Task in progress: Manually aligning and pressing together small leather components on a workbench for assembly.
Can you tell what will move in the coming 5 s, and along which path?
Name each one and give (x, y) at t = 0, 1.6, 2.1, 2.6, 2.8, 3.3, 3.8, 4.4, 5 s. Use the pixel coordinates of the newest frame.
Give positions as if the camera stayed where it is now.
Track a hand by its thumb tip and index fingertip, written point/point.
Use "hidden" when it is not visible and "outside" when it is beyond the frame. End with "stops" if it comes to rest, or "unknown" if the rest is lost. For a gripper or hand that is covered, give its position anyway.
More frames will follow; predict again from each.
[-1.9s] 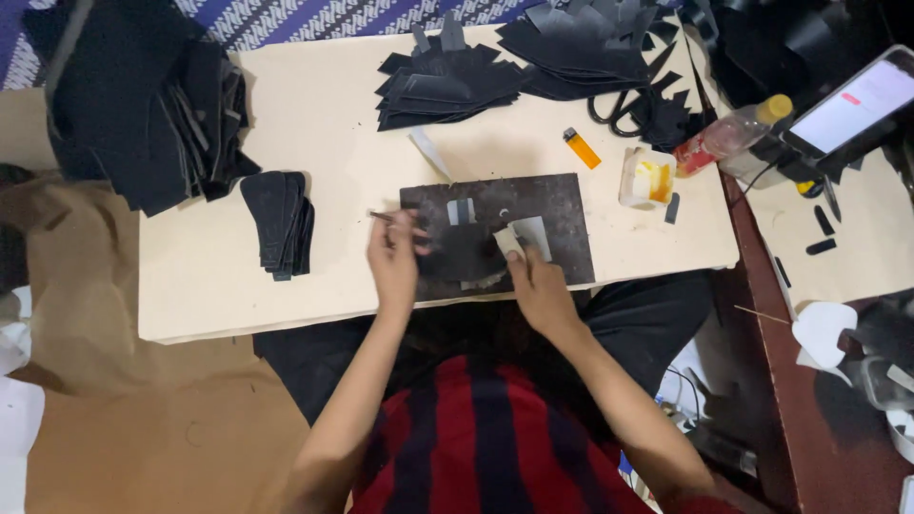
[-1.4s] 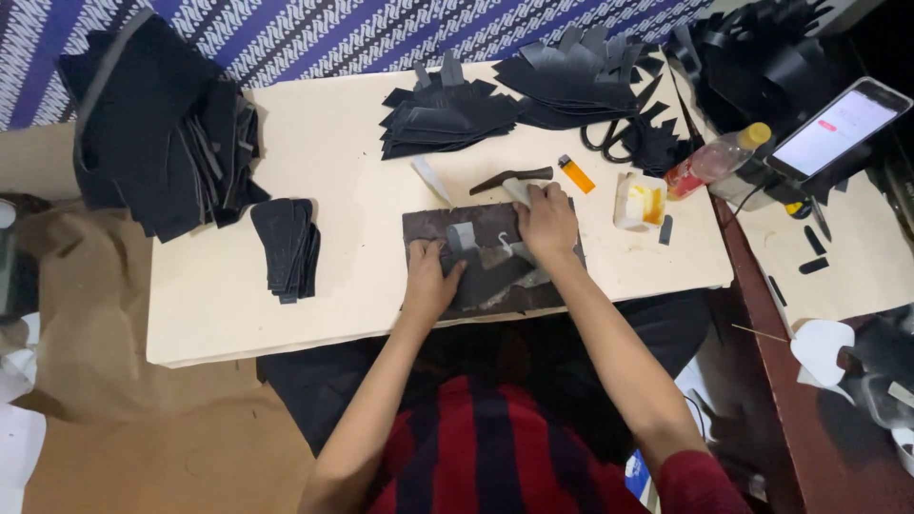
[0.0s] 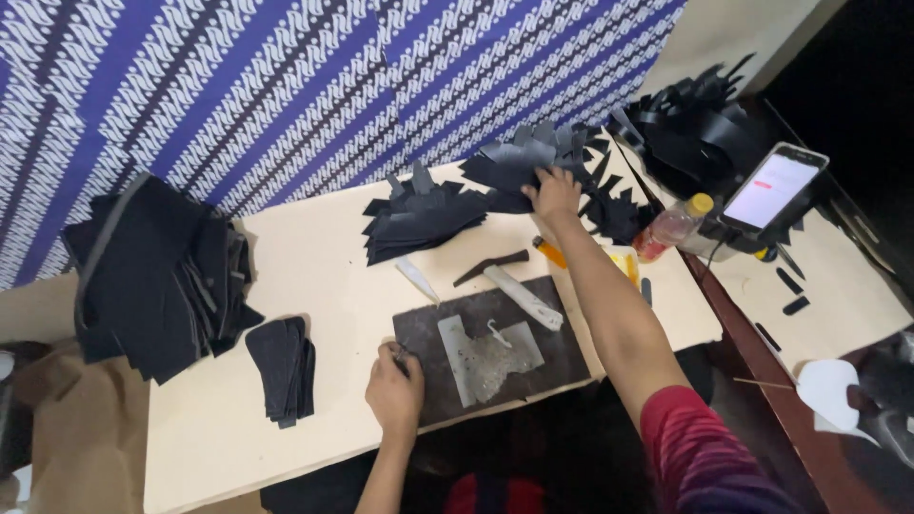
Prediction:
black winged leather piece: hidden (454, 424) (467, 431) (488, 434) (486, 438) (479, 448) (481, 434) (455, 374) (457, 370)
left hand: (404, 359)/(398, 350) (440, 409)/(435, 399) (452, 407)/(451, 392) (469, 416)/(472, 405) (465, 416)/(471, 417) (471, 411)/(473, 422) (489, 415)/(483, 411) (483, 413)/(469, 378) (476, 413)/(474, 376)

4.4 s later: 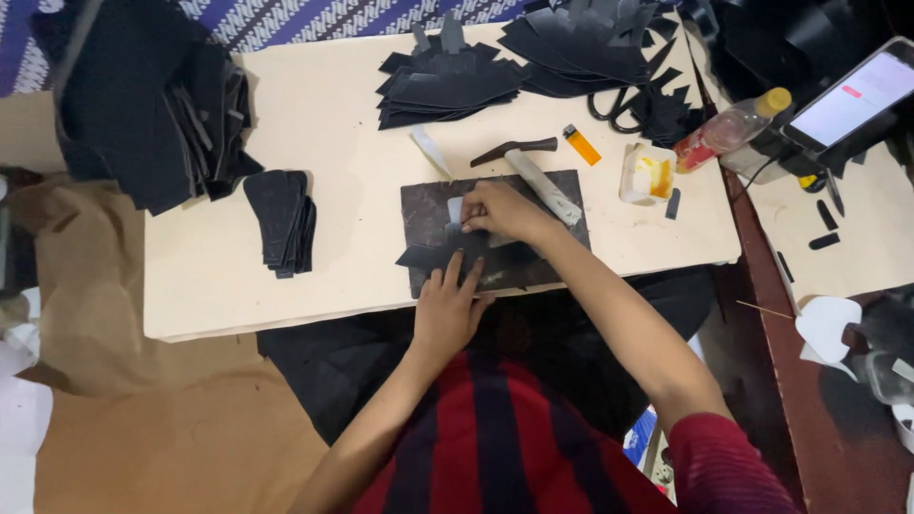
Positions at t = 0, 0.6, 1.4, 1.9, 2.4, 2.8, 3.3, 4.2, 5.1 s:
left hand: (489, 295)/(480, 260) (481, 295)/(485, 259) (477, 296)/(476, 261) (482, 301)/(476, 265) (483, 297)/(477, 263) (482, 299)/(478, 262) (481, 299)/(478, 262) (468, 264)/(470, 243) (468, 228)/(468, 224)
right hand: (463, 228)/(464, 218) (461, 218)/(463, 215) (468, 228)/(469, 223) (469, 233)/(470, 223) (470, 235)/(470, 230) (472, 225)/(471, 225) (471, 230)/(475, 232) (484, 254)/(475, 244) (488, 275)/(481, 257)

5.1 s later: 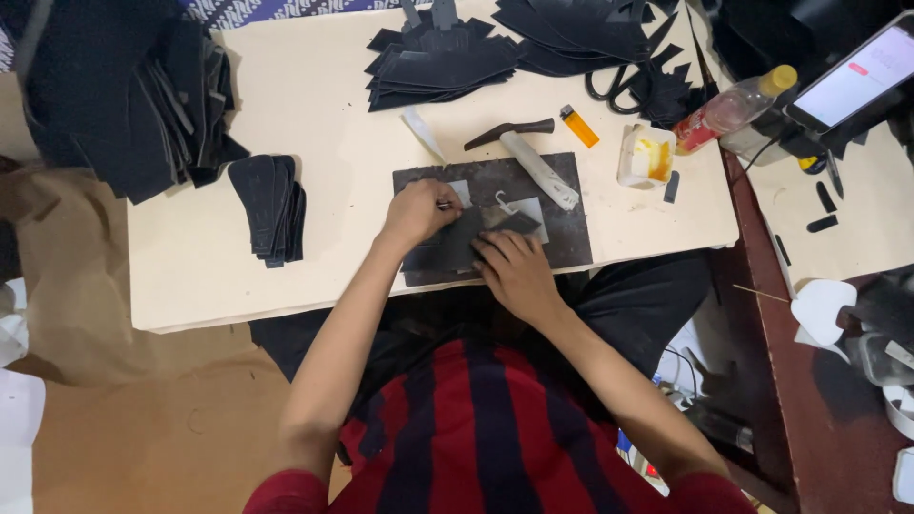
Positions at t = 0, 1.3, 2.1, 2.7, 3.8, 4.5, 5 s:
black winged leather piece: (458, 243) (456, 247) (433, 194) (411, 188) (459, 238) (457, 243) (457, 245)
left hand: (458, 213)/(458, 210) (463, 220)/(463, 210) (411, 183)/(411, 166) (383, 175)/(380, 162) (462, 212)/(461, 202) (461, 211)/(465, 205) (457, 222)/(464, 211)
right hand: (479, 261)/(471, 244) (465, 271)/(465, 240) (505, 243)/(503, 225) (443, 270)/(448, 234) (482, 254)/(480, 246) (479, 264)/(476, 239) (481, 265)/(477, 239)

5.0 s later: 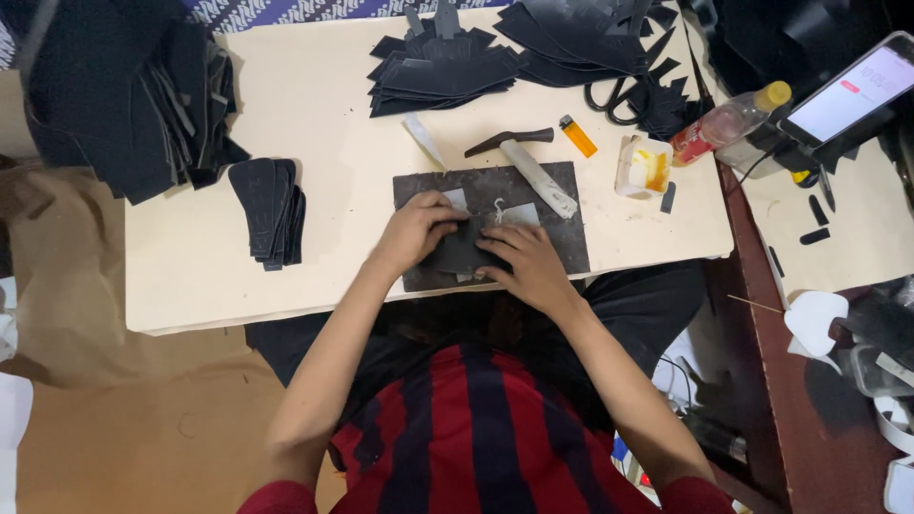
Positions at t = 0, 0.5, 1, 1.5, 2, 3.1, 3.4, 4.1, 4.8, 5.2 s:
thin metal punch: hidden hidden (446, 219) (454, 221) hidden (448, 218) (448, 218) (448, 217) (448, 216) (417, 200)
left hand: (457, 226)/(464, 216) (455, 229)/(465, 225) (450, 228)/(462, 227) (453, 229)/(463, 224) (466, 219)/(464, 217) (466, 231)/(465, 215) (465, 231)/(466, 214) (466, 226)/(466, 214) (466, 224)/(459, 212) (409, 198)/(419, 185)
right hand: (480, 269)/(477, 244) (478, 269)/(475, 245) (469, 243)/(468, 234) (468, 236)/(471, 237) (478, 258)/(474, 251) (479, 260)/(465, 245) (481, 263)/(467, 245) (483, 270)/(467, 246) (484, 275)/(471, 252) (487, 278)/(470, 250)

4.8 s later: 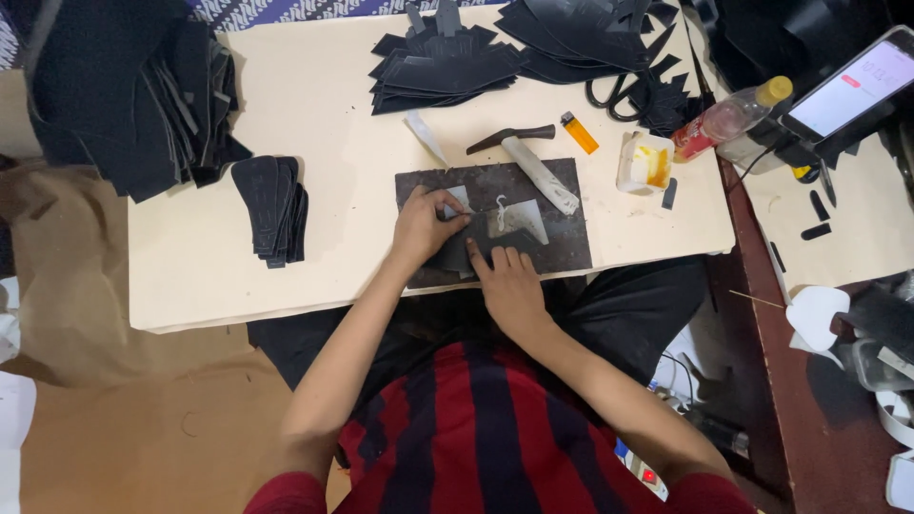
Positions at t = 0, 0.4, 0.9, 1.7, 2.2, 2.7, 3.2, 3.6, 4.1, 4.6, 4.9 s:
thin metal punch: (448, 213) (418, 197) (443, 216) (444, 221) (442, 218) (446, 220) (449, 220) (450, 220) (445, 221) (457, 229) (459, 225)
left hand: (467, 221)/(459, 209) (410, 194)/(420, 181) (454, 218)/(459, 213) (455, 225)/(459, 225) (453, 224)/(456, 225) (459, 224)/(457, 226) (465, 226)/(460, 229) (466, 228)/(459, 230) (462, 227)/(456, 230) (468, 229)/(461, 234) (471, 230)/(463, 236)
right hand: (485, 271)/(471, 249) (488, 274)/(471, 247) (488, 273)/(471, 248) (486, 272)/(472, 249) (486, 271)/(471, 246) (488, 272)/(471, 245) (487, 272)/(473, 248) (487, 271)/(471, 243) (484, 275)/(471, 246) (488, 261)/(481, 242) (513, 174)/(533, 150)

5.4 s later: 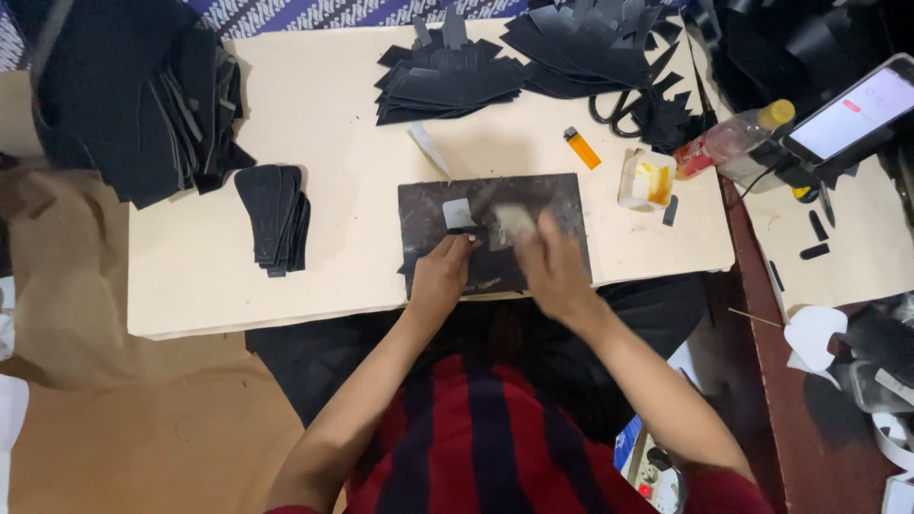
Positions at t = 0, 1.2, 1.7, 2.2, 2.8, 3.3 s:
hammer with pale handle: (514, 224) (521, 267) (521, 266) (556, 278) (538, 181) (533, 184)
thin metal punch: (470, 238) (416, 222) (453, 240) (472, 241) hidden hidden
left hand: (473, 245)/(472, 248) (424, 215)/(430, 221) (462, 242)/(464, 243) (471, 250)/(476, 247) (448, 234)/(445, 240) (449, 243)/(451, 250)
right hand: (529, 224)/(527, 237) (527, 273)/(521, 295) (526, 272)/(520, 294) (557, 283)/(527, 270) (529, 188)/(547, 187) (536, 238)/(549, 248)

